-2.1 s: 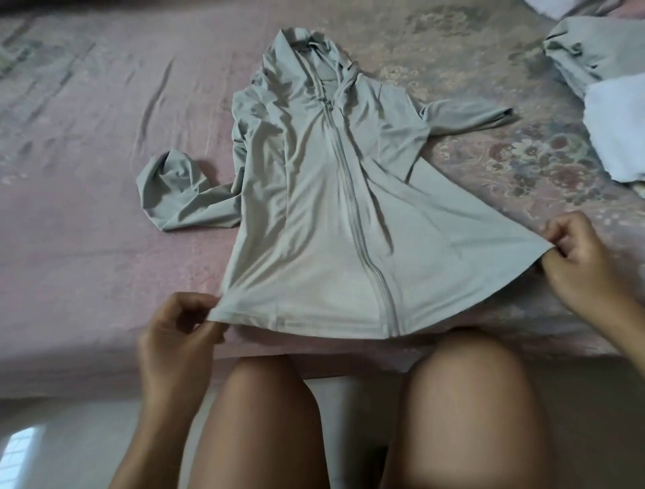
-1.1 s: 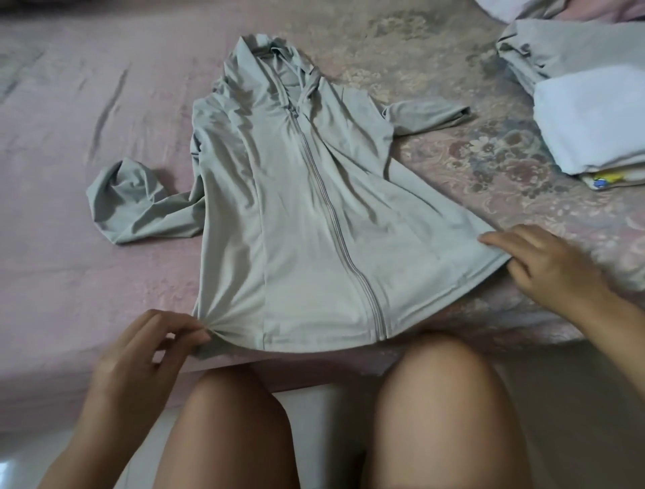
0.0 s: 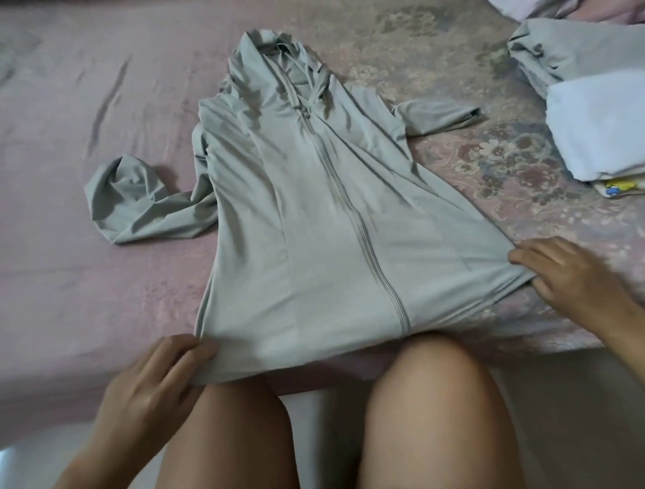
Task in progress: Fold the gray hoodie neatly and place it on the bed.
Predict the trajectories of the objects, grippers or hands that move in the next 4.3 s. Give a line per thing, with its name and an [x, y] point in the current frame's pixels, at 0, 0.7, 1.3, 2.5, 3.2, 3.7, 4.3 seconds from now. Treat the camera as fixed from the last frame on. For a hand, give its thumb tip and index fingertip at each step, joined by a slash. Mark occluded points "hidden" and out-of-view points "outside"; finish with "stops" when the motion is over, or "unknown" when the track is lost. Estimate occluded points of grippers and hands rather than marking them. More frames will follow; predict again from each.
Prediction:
gray zip-up hoodie: [341, 198] [325, 193] [316, 179] [286, 159] [267, 161] [243, 198] [231, 202]
left hand: [201, 363]/[212, 342] [182, 226]/[165, 198] [42, 206]/[45, 190] outside outside outside outside
right hand: [537, 266]/[508, 253] [289, 254]/[282, 204] [188, 208]/[183, 169] [167, 119]/[166, 123] [169, 115]/[178, 120] [159, 101]/[165, 104] [161, 107]/[160, 109]

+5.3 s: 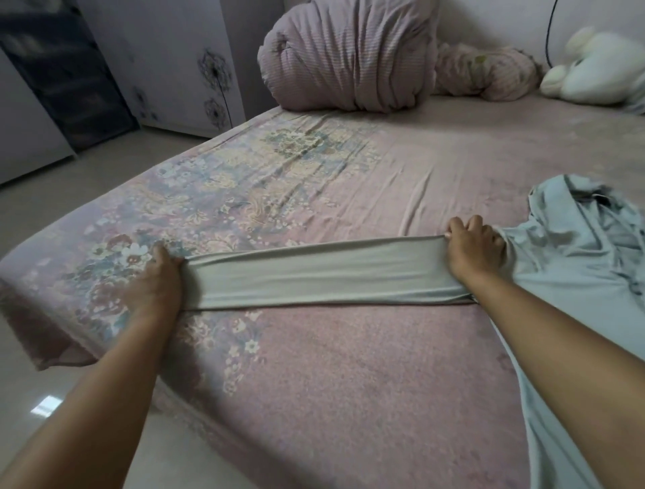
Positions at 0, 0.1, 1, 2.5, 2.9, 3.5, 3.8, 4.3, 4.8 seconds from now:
gray zip-up hoodie: [610, 323] [602, 320] outside outside outside outside outside outside outside
left hand: [179, 256]/[162, 258] [172, 256]/[144, 257] [308, 256]/[295, 218] outside/[640, 300] outside/[630, 298] outside outside outside outside/[634, 302]
right hand: [452, 233]/[457, 230] [451, 234]/[458, 225] [432, 261]/[433, 239] outside outside outside outside outside outside

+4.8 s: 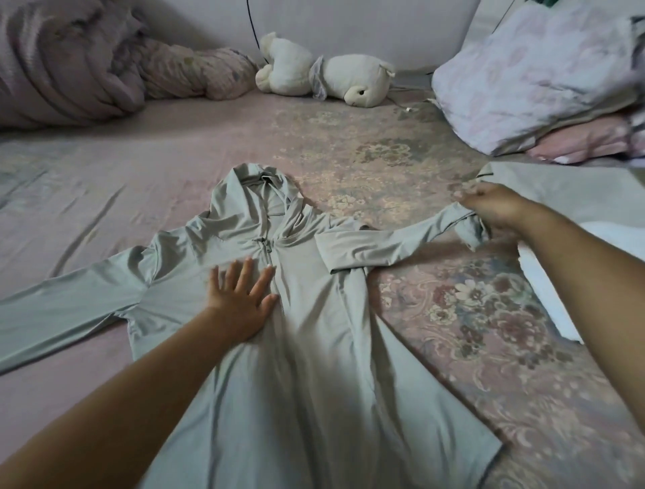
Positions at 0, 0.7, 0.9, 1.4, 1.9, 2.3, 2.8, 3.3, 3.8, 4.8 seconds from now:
gray zip-up hoodie: [284, 323] [282, 256] [277, 241] [300, 229] [425, 165] [467, 143] [486, 129] [505, 108] [480, 134] [460, 135]
left hand: [278, 290]/[268, 261] [456, 194]/[485, 210] [457, 204]/[479, 210] [485, 192]/[490, 209] [643, 138]/[633, 145] unknown
right hand: [453, 193]/[459, 204] [478, 191]/[457, 184] [480, 149]/[476, 168] [523, 180]/[500, 186] [633, 118]/outside outside outside outside outside outside

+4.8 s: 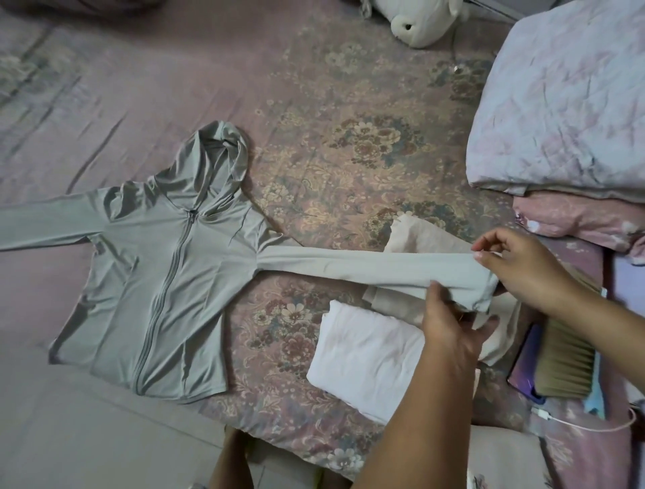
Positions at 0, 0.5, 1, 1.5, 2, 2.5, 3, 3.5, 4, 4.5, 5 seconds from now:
gray zip-up hoodie: [169, 282] [107, 250] [146, 257] [168, 261] [179, 258] [160, 251] [161, 257] [173, 261] [68, 227] [131, 248] [173, 253]
right hand: [476, 250]/[475, 251] [278, 223]/[272, 216] [227, 270]/[215, 258] [263, 252]/[273, 250] [273, 230]/[287, 234] [169, 242]/[184, 228] [137, 233]/[146, 211] [58, 248]/[66, 224] [37, 220]/[59, 213] [196, 192]/[191, 194] [283, 233]/[279, 237]

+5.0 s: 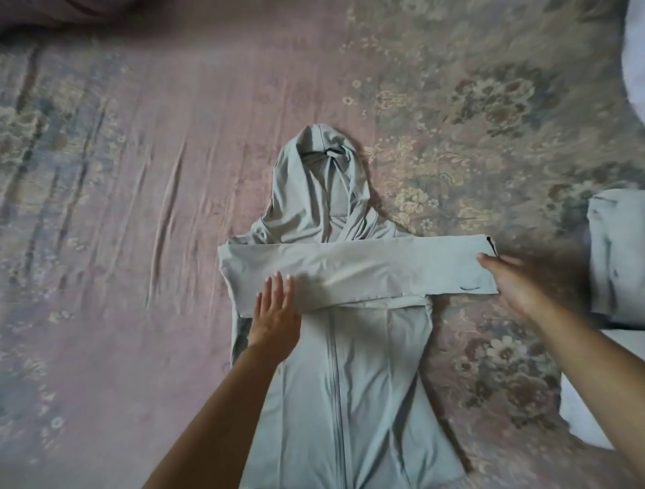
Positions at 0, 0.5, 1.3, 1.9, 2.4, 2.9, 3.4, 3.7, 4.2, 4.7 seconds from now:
gray zip-up hoodie: [333, 318] [331, 318] [332, 293] [325, 285] [332, 343] [331, 352] [323, 341] [330, 346] [331, 351] [334, 351]
left hand: [299, 312]/[288, 279] [274, 300]/[268, 268] [321, 207]/[317, 184] [295, 201]/[284, 166] [302, 325]/[306, 321] [295, 292]/[293, 303] [255, 246]/[256, 246] [271, 297]/[254, 297] [265, 313]/[260, 300] [307, 297]/[305, 272]
right hand: [474, 257]/[467, 262] [373, 268]/[374, 269] [339, 151]/[342, 131] [333, 199]/[329, 194] [358, 339]/[351, 331] [363, 281]/[363, 293] [380, 236]/[374, 242] [372, 292]/[382, 285] [376, 302]/[385, 294] [338, 295]/[342, 266]

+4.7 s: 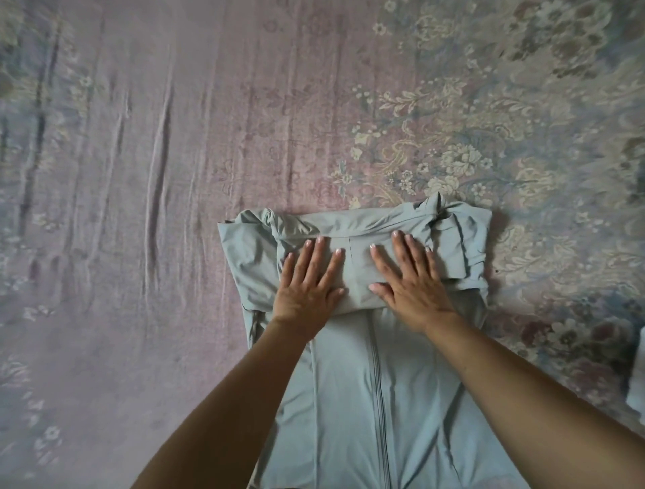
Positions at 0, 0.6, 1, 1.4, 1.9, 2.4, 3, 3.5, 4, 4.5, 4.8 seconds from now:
gray zip-up hoodie: [372, 343] [373, 344] [376, 362] [375, 373] [375, 365] [374, 366] [362, 303] [357, 263] [361, 271] [353, 272] [352, 270]
left hand: [337, 280]/[331, 250] [313, 306]/[318, 290] [317, 342]/[325, 340] [327, 369]/[336, 359] [251, 261]/[272, 249] [267, 278]/[252, 272] [227, 195]/[226, 178] [279, 205]/[293, 175] [265, 220]/[294, 203] [231, 184]/[226, 191] [240, 179]/[231, 196]
right hand: [373, 277]/[376, 242] [404, 295]/[399, 285] [431, 331]/[427, 337] [441, 358]/[426, 353] [461, 233]/[436, 224] [465, 252]/[463, 220] [473, 180]/[474, 165] [410, 184]/[399, 145] [377, 245]/[367, 211] [347, 276]/[336, 245] [345, 256]/[337, 228]

